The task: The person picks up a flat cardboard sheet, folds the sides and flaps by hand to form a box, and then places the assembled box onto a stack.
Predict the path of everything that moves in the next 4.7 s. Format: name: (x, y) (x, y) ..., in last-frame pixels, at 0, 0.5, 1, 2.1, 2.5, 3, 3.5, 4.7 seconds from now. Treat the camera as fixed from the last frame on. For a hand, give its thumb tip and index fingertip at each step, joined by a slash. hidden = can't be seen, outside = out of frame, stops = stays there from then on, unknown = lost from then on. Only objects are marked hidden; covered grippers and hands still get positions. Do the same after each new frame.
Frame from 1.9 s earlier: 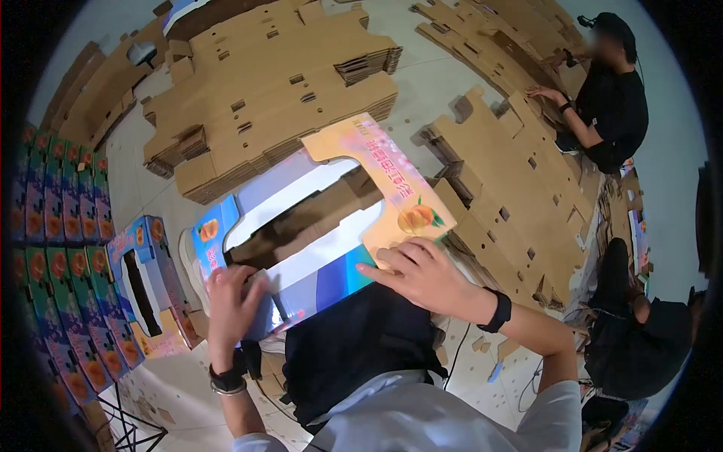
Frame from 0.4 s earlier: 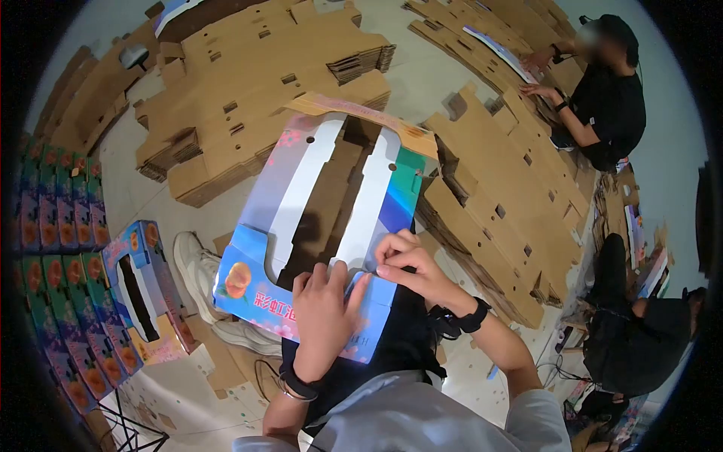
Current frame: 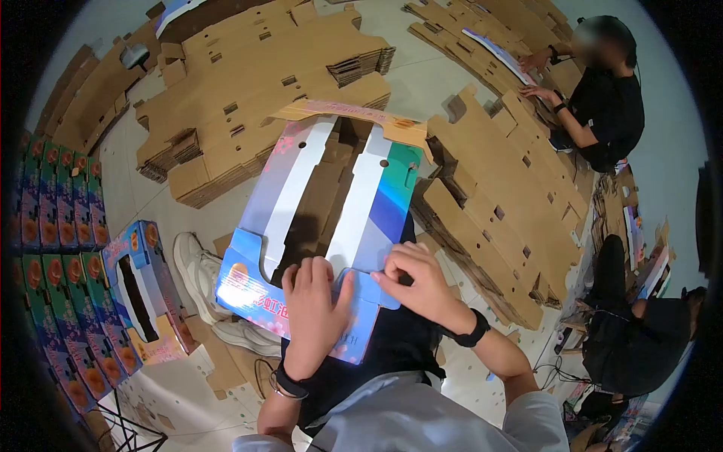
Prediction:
colorful peach-print cardboard box: (328, 224) (331, 225) (340, 212) (343, 226) (340, 222) (341, 221) (349, 231) (341, 228)
left hand: (348, 278)/(331, 278) (243, 266)/(244, 273) (377, 380)/(387, 348) (274, 273)/(267, 234) (405, 244)/(391, 216) (410, 232)/(407, 229) (431, 248)/(422, 246) (431, 235)/(413, 237)
right hand: (377, 276)/(395, 278) (377, 291)/(397, 241) (381, 299)/(374, 248) (391, 295)/(345, 282) (397, 298)/(377, 281) (417, 270)/(413, 259) (440, 289)/(435, 282) (430, 274)/(435, 266)

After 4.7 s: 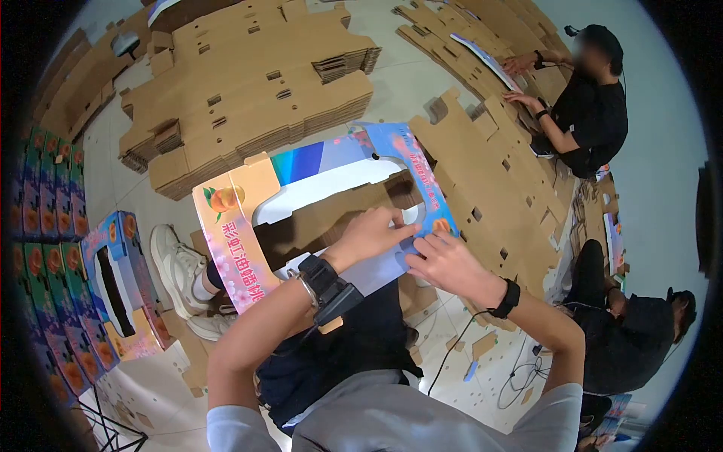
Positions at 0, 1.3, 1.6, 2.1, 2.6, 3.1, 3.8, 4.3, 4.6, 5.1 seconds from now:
colorful peach-print cardboard box: (325, 221) (323, 223) (326, 222) (322, 217) (322, 215) (324, 212) (319, 217) (313, 217) (303, 228) (305, 224)
left hand: (416, 231)/(397, 233) (391, 227)/(377, 186) (393, 227)/(380, 189) (394, 219)/(377, 186) (394, 213)/(372, 180) (385, 209)/(375, 178) (266, 159)/(280, 163) (219, 248)/(196, 199) (172, 283)/(181, 268) (189, 291)/(206, 277)
right hand: (414, 269)/(419, 261) (461, 218)/(463, 190) (459, 221)/(461, 192) (459, 212)/(457, 190) (461, 205)/(459, 184) (349, 177)/(337, 149) (301, 173)/(302, 138) (283, 181)/(287, 146) stops

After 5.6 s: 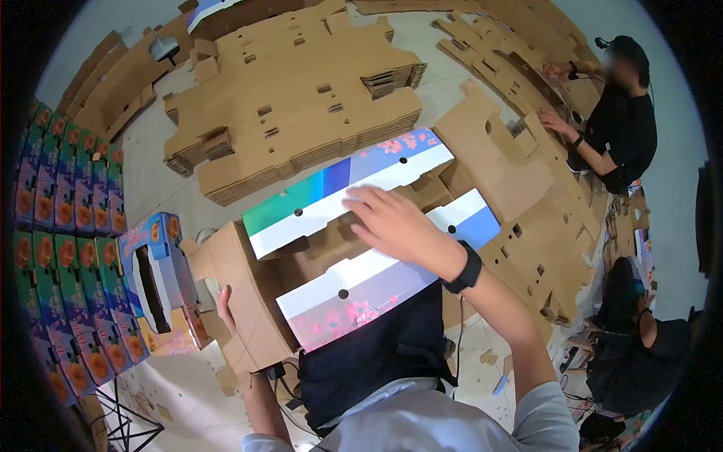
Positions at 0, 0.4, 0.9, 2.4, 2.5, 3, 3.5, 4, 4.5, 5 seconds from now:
colorful peach-print cardboard box: (352, 237) (349, 237) (345, 237) (375, 232) (359, 196) (284, 74) (284, 74) (286, 74) (294, 74) (283, 58)
left hand: (223, 287)/(245, 274) (221, 288)/(239, 271) (227, 296)/(229, 283) (177, 279)/(191, 259) (145, 255)/(159, 234) (206, 275)/(224, 256) (231, 186)/(239, 190) (224, 168)/(227, 171) (236, 165)/(248, 169) (217, 120)/(227, 131)
right hand: (356, 220)/(353, 195) (372, 233)/(362, 208) (328, 186)/(326, 162) (503, 285)/(496, 274) (508, 262)/(498, 247) (360, 138)/(353, 144) (364, 249)/(360, 226) (365, 245)/(358, 225) stops

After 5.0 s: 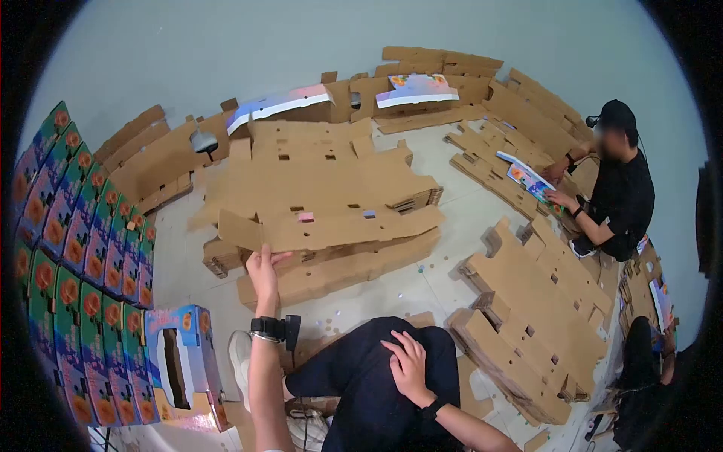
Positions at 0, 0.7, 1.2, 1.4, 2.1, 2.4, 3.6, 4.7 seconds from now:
colorful peach-print cardboard box: (320, 190) (325, 205) stops
colorful peach-print cardboard box: (183, 366) (183, 366) (183, 366) (183, 365) (178, 315) (253, 263) (396, 354) (392, 353)
left hand: (264, 245)/(272, 255) (270, 301)/(270, 295) (251, 320)/(241, 300) (198, 367)/(184, 366) (169, 348)/(160, 351) (210, 321)/(209, 328) (422, 402)/(401, 402) (414, 418)/(403, 405)
right hand: (392, 358)/(385, 342) (395, 359)/(387, 343) (395, 359)/(388, 344) (396, 360)/(388, 345) (397, 362)/(391, 347) (395, 363)/(394, 345) (446, 362)/(445, 358) (443, 374)/(451, 376)

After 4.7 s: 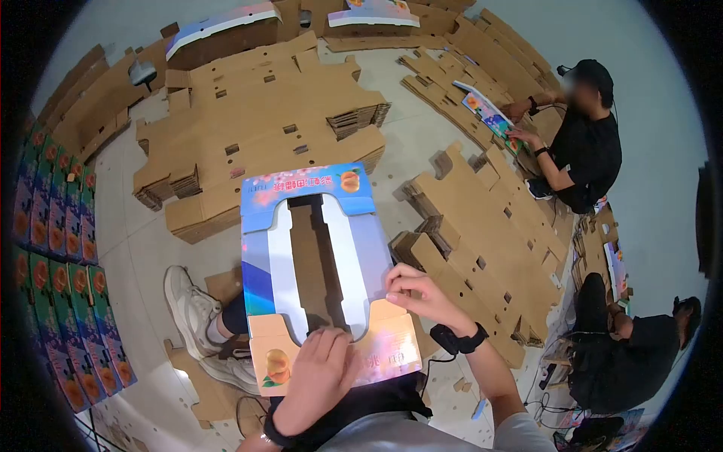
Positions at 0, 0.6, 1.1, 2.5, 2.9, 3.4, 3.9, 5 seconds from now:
colorful peach-print cardboard box: (320, 271) (331, 282) (311, 283) (306, 287) (302, 286) (305, 292) (307, 298) (312, 289)
left hand: (355, 356)/(341, 340) (322, 306)/(320, 299) (325, 314)/(330, 312) (288, 339)/(278, 333) (266, 345)/(254, 328) (319, 359)/(312, 334) (330, 363)/(318, 330) (330, 355)/(321, 316)
right hand: (387, 302)/(396, 304) (402, 283)/(421, 283) (350, 377)/(338, 341) (379, 344)/(369, 323) (318, 370)/(294, 317) (351, 361)/(344, 357) (356, 384)/(365, 378) (373, 282)/(365, 251)

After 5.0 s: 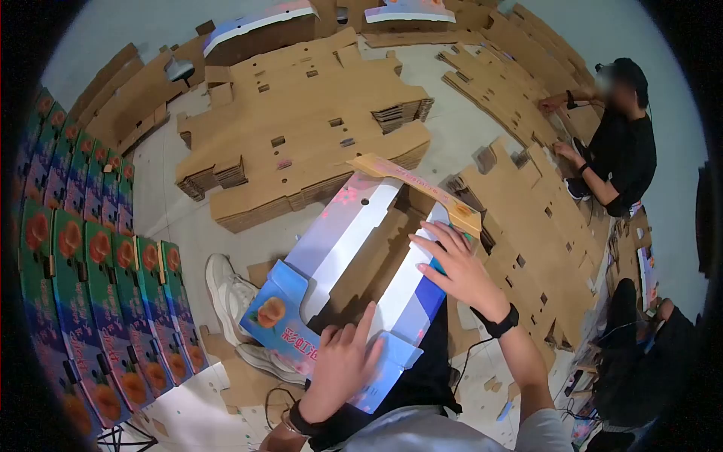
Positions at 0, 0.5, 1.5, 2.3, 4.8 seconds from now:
colorful peach-print cardboard box: (364, 277) (370, 276) (400, 291) (372, 275) (292, 127)
left hand: (373, 342)/(368, 304) (281, 294)/(274, 284) (375, 388)/(392, 354) (264, 346)/(243, 306) unknown
right hand: (420, 273)/(413, 243) (381, 337)/(372, 313) (398, 429)/(367, 406) (462, 320)/(460, 271) unknown

